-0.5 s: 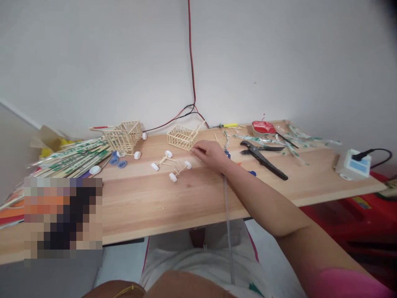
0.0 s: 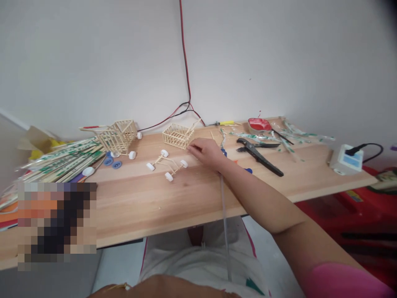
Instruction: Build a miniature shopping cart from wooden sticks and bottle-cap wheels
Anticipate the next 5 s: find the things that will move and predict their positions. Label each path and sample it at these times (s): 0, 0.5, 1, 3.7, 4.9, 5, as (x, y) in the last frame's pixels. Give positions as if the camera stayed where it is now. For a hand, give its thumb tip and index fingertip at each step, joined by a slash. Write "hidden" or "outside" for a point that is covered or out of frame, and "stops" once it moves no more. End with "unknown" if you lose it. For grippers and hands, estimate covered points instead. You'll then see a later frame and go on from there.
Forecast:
wooden cart chassis with white wheels: (167, 165) (167, 165) (167, 165) (167, 165) (161, 158) (160, 158)
right hand: (189, 148)/(190, 152) (190, 147)/(190, 151) (175, 168)/(175, 161) (232, 207)/(231, 209) (186, 168)/(178, 162) (185, 168)/(177, 163)

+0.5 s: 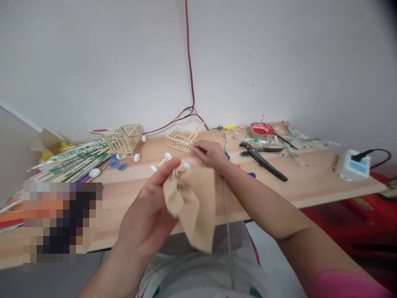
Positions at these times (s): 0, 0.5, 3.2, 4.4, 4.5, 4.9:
right hand: (193, 150)/(193, 154) (179, 171)/(179, 164) (235, 211)/(234, 214) (189, 171)/(181, 165) (189, 171)/(180, 166) (185, 168)/(180, 169)

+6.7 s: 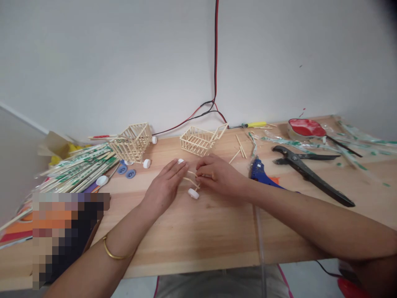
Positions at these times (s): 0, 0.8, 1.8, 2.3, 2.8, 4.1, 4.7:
left hand: (175, 180)/(191, 166) (177, 180)/(190, 166) (178, 183)/(182, 163) (177, 182)/(188, 168) (175, 182)/(189, 169) (175, 183)/(188, 170) (174, 183)/(182, 164)
right hand: (197, 178)/(198, 182) (197, 178)/(198, 181) (204, 190)/(203, 191) (192, 190)/(199, 196) (193, 189)/(200, 194) (194, 190)/(201, 193) (199, 186)/(201, 188)

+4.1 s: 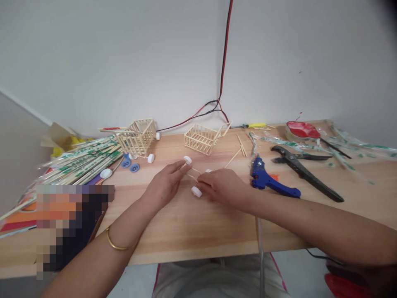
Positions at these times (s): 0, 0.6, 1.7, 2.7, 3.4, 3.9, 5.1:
wooden cart chassis with white wheels: (193, 174) (191, 175) (189, 175) (189, 175) (185, 176) stops
blue hot glue gun: (265, 178) (265, 178) (273, 179) (253, 174) (222, 164) (211, 165) hidden
left hand: (179, 177)/(193, 165) (178, 177)/(187, 159) (188, 197)/(186, 183) (194, 195)/(186, 182) (187, 195)/(186, 186) (182, 196)/(164, 173) (188, 197)/(186, 188)
right hand: (198, 183)/(204, 187) (203, 180)/(204, 182) (275, 187)/(271, 181) (243, 179)/(240, 187) (214, 177)/(212, 173) (203, 183)/(202, 176) unknown

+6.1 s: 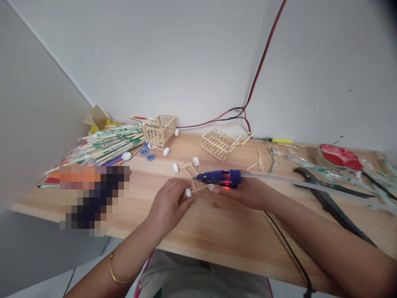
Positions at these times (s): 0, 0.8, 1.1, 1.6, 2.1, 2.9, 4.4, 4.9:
wooden cart chassis with white wheels: (191, 176) (193, 177) (193, 176) (193, 176) (194, 178) (192, 178) (198, 181) (198, 181)
blue hot glue gun: (221, 178) (227, 174) (232, 174) (232, 176) (268, 188) (283, 215) outside (292, 233)
thin wooden stick: (252, 166) (252, 166) (252, 166) (252, 166) (252, 166) (252, 166) (298, 187) (283, 182)
left hand: (193, 196)/(193, 188) (193, 196)/(194, 188) (193, 196)/(194, 188) (193, 196)/(195, 188) (192, 198)/(192, 187) (193, 199)/(191, 187) (271, 182)/(273, 180) (182, 157)/(183, 158)
right hand: (212, 190)/(205, 179) (217, 185)/(212, 175) (220, 184)/(214, 174) (221, 187)/(218, 181) (266, 194)/(265, 186) (287, 215)/(276, 201) (385, 238)/(384, 216) (289, 228)/(274, 212)

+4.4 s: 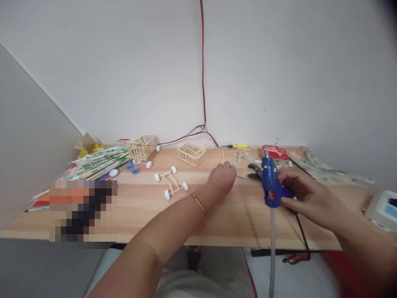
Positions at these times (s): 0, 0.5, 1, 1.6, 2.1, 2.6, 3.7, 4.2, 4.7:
wooden stick basket with handle: (191, 153) (191, 153) (191, 153) (190, 154) (186, 152) (169, 174) stops
blue hot glue gun: (272, 184) (225, 202) (210, 195) stops
thin wooden stick: (243, 177) (232, 175) hidden hidden hidden hidden hidden hidden hidden
left hand: (228, 177)/(231, 176) (158, 166)/(160, 166) (159, 183)/(160, 168) (160, 185)/(163, 169) (158, 184)/(162, 170) (156, 183)/(161, 177) (159, 177)/(163, 177) (159, 177)/(166, 169) (158, 176)/(164, 167)
right hand: (276, 195)/(276, 183) (239, 207)/(229, 198) (222, 178)/(221, 168) (193, 160)/(208, 138) (189, 157)/(202, 144) (169, 188)/(187, 166) (166, 188)/(183, 169) (165, 184)/(183, 165) (167, 181)/(183, 161)

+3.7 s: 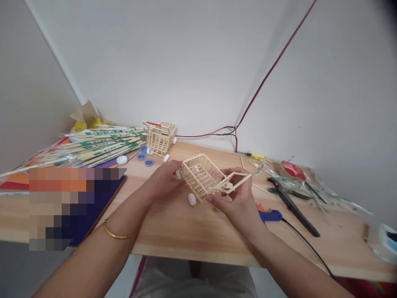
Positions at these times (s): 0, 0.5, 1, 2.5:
left hand: (189, 177)/(191, 178) (188, 177)/(195, 169) stops
right hand: (208, 195)/(228, 174) (207, 189)/(227, 169) (209, 187)/(225, 165) (214, 185)/(222, 165)

